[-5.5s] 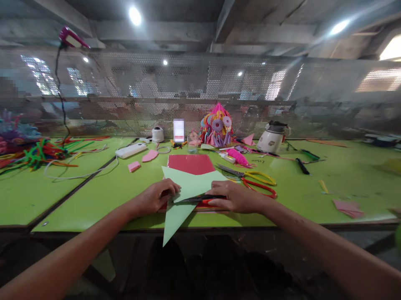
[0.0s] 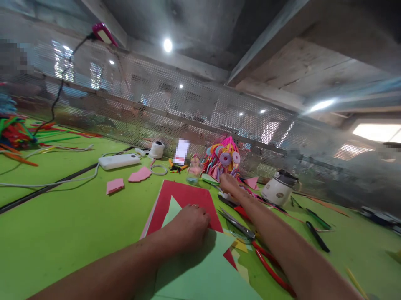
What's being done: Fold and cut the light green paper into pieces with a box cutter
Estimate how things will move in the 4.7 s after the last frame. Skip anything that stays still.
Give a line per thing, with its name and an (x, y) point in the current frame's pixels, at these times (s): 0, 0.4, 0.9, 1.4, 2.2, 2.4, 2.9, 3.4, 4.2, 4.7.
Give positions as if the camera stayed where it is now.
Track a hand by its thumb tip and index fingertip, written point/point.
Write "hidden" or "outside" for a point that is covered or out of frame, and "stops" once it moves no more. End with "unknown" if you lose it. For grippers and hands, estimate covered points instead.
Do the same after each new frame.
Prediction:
light green paper sheet: (185, 267) (168, 271) (162, 261) (169, 253) (171, 259) (172, 263) (172, 261) (178, 246) (200, 223) (204, 225)
light green paper sheet: (222, 283) (222, 283) (188, 249) (189, 244) (191, 238) (193, 235) (223, 188) (221, 192) (213, 208) (217, 203)
left hand: (203, 229)/(204, 229) (196, 214)/(198, 217) (167, 198)/(163, 205) (174, 201)/(168, 198) (190, 193)/(184, 195) (187, 181)/(184, 172) (189, 244)/(188, 220) (180, 211)/(172, 213) (195, 186)/(193, 192) (195, 185)/(195, 189)
right hand: (216, 180)/(218, 176) (211, 202)/(214, 208) (195, 234)/(195, 214) (202, 225)/(200, 228) (204, 221)/(202, 219) (208, 219)/(217, 231) (237, 197)/(236, 206) (235, 198)/(229, 204) (225, 206)/(222, 216) (220, 209)/(214, 200)

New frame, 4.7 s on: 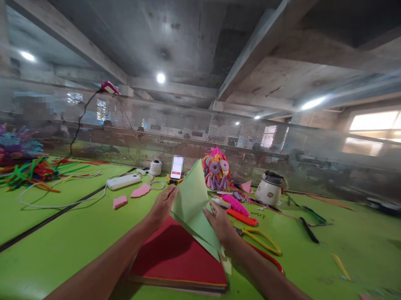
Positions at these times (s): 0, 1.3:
left hand: (179, 189)/(181, 193) (187, 199)/(186, 196)
right hand: (201, 207)/(199, 202) (210, 201)/(211, 214)

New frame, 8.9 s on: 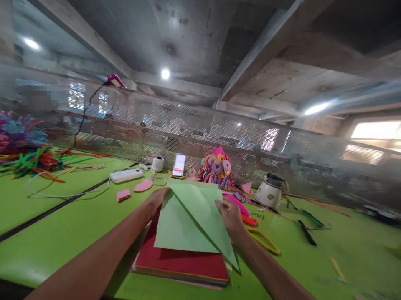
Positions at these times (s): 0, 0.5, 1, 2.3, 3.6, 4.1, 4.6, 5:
light green paper sheet: (189, 223) (184, 230) (184, 233) (196, 253) (190, 222) stops
light green paper sheet: (202, 212) (197, 213) (194, 213) (193, 212) (191, 216) stops
right hand: (217, 198)/(216, 204) (205, 211)/(211, 217) (206, 207)/(209, 215) (211, 200)/(209, 198) (210, 204)/(205, 203) (208, 205)/(204, 206) (211, 203)/(208, 206) (211, 202)/(208, 202)

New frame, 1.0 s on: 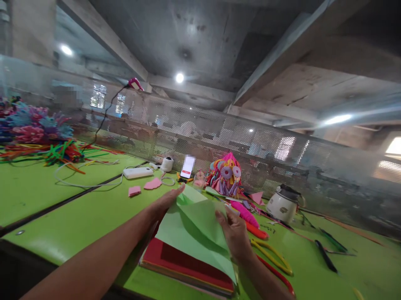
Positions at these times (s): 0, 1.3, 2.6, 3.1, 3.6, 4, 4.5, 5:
light green paper sheet: (190, 235) (201, 258) (196, 225) (197, 224) (199, 225) stops
left hand: (187, 185)/(191, 197) (186, 189)/(186, 187) (186, 199)/(187, 196) (186, 190)/(186, 189) unknown
right hand: (214, 212)/(216, 220) (220, 205)/(217, 203) (218, 209)/(213, 208) (216, 210)/(211, 210) (219, 208)/(216, 211) (220, 208)/(216, 207) (221, 207)/(216, 206) (221, 206)/(217, 204)

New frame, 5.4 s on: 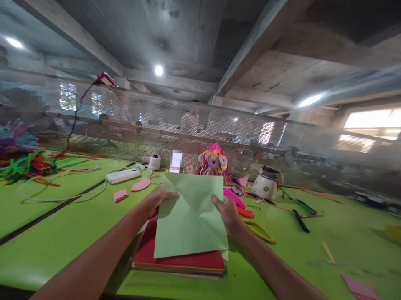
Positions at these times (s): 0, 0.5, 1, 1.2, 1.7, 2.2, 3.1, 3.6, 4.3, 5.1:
light green paper sheet: (191, 218) (189, 217) (190, 216) (190, 218) (188, 217) (185, 214) stops
light green paper sheet: (192, 213) (189, 212) (190, 211) (190, 212) (189, 212) (186, 210) stops
left hand: (180, 195)/(180, 192) (178, 195)/(178, 190) (179, 194)/(178, 189) (179, 194)/(178, 190) (178, 194)/(177, 190) (175, 194)/(174, 190) (174, 192)/(173, 190) (175, 196)/(175, 191) (173, 198)/(172, 196) (172, 203)/(172, 197)
right hand: (210, 194)/(207, 197) (209, 195)/(208, 202) (210, 194)/(207, 199) (209, 195)/(207, 198) (209, 195)/(209, 201) (207, 199)/(204, 203) (206, 198)/(207, 205) (207, 197)/(207, 203) (206, 210)/(204, 207) (206, 207)/(204, 205)

